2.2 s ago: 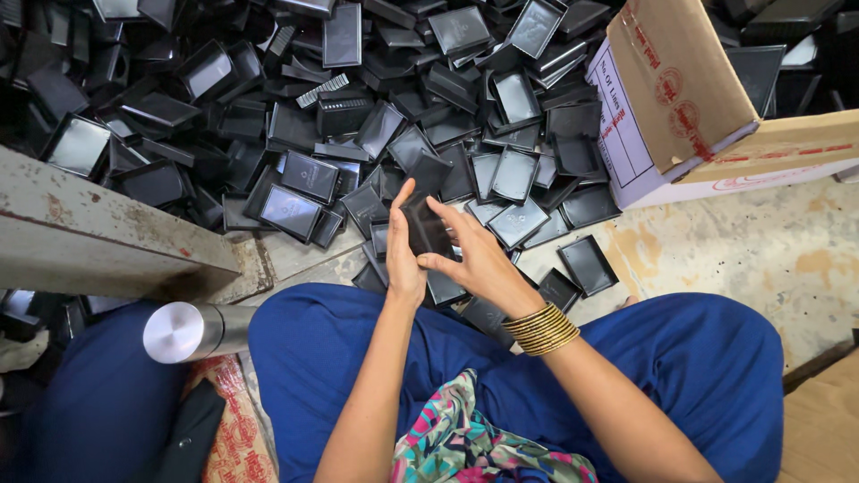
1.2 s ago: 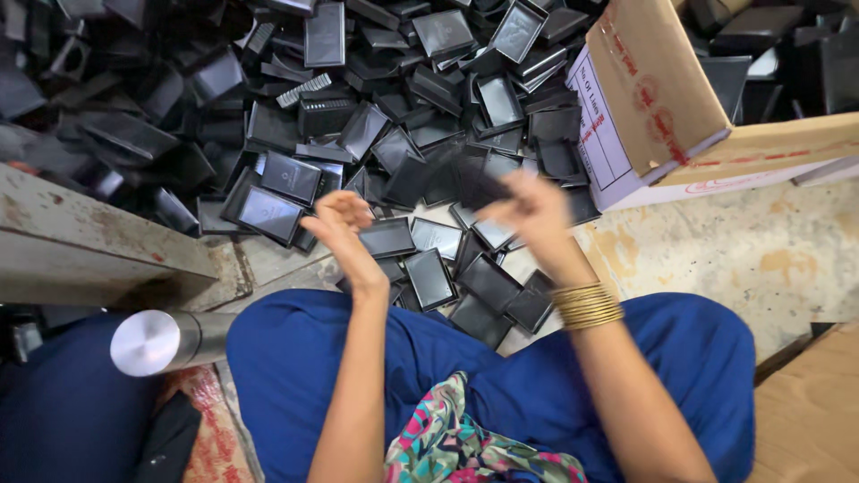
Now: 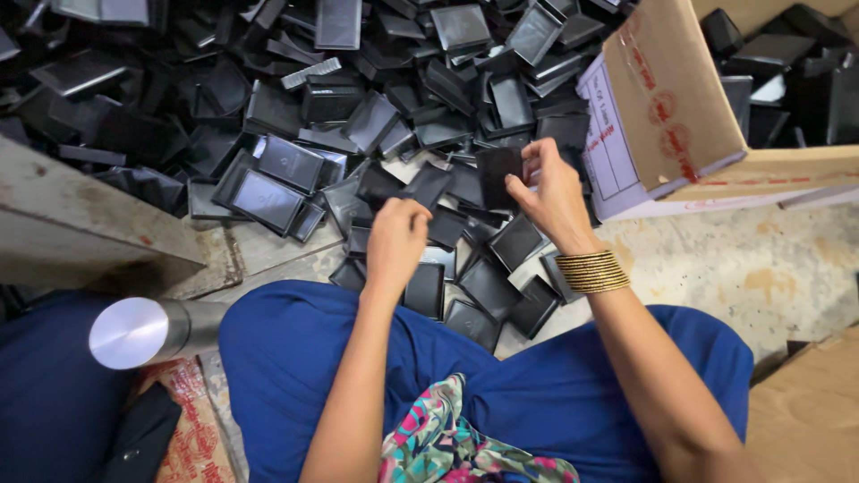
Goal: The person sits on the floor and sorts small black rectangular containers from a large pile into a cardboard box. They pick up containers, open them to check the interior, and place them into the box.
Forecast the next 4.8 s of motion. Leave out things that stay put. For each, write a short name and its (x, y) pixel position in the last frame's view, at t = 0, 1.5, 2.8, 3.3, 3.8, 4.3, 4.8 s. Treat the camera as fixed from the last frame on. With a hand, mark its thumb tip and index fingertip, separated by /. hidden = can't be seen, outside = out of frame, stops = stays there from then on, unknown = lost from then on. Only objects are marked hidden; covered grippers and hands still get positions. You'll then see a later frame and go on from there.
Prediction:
black rectangular container: (499, 176) (425, 218) (525, 136) hidden hidden hidden hidden
black container half: (376, 237) (419, 221) (527, 136) hidden hidden hidden hidden
left hand: (425, 218)/(426, 214) (396, 198)/(419, 177) (358, 202)/(348, 203) (380, 261)/(324, 250) (341, 188)/(329, 174) (421, 270)/(427, 257) (471, 225)/(473, 212)
right hand: (507, 179)/(527, 155) (427, 241)/(440, 180) (522, 180)/(523, 159) (453, 353)/(461, 340) (507, 210)/(508, 170) (465, 241)/(487, 201) (444, 244)/(464, 216)

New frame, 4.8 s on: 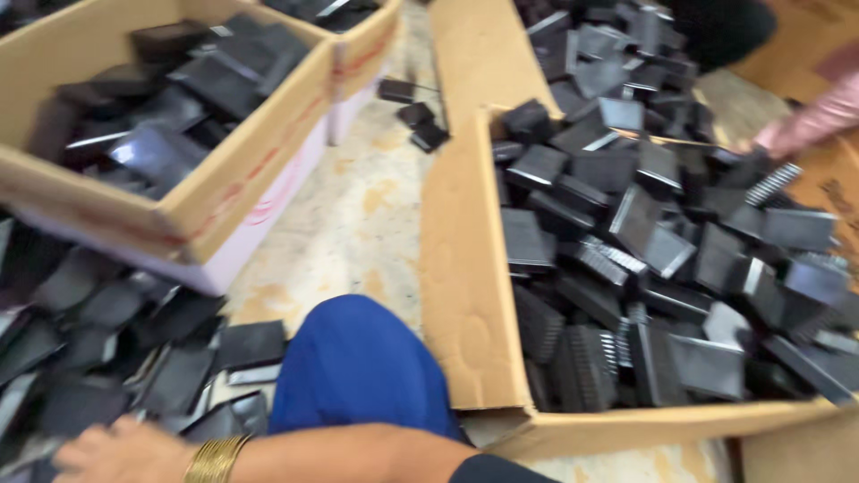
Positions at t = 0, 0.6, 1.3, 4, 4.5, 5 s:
glossy black container: hidden hidden (82, 406) hidden (27, 166) hidden
left hand: (106, 427)/(99, 411) (163, 400)/(147, 393) (160, 378)/(148, 370) unknown
right hand: outside/(62, 449) (117, 391)/(136, 374) (79, 454)/(93, 403) outside/(64, 472) (83, 222)/(98, 186) (62, 210)/(134, 204)

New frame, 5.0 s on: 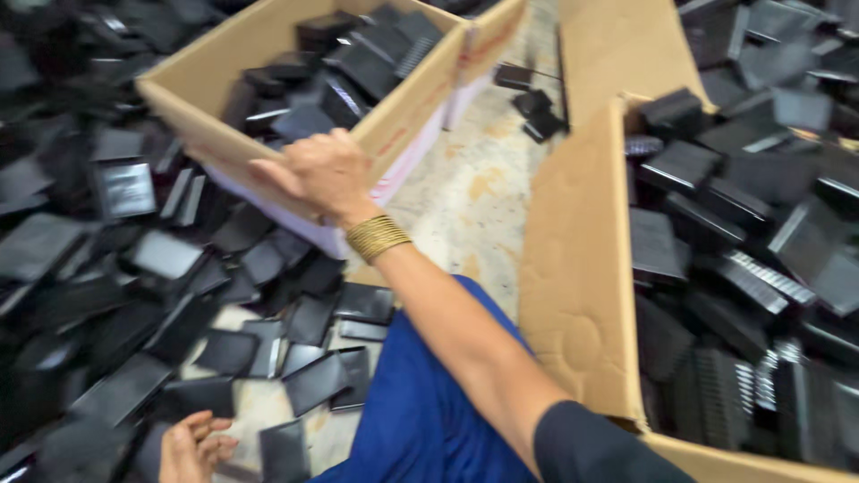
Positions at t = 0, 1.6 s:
cardboard box with white label and red tape: (315, 107) (643, 50)
left hand: (179, 407)/(205, 398) (535, 272)/(547, 246)
right hand: (249, 172)/(295, 172) outside

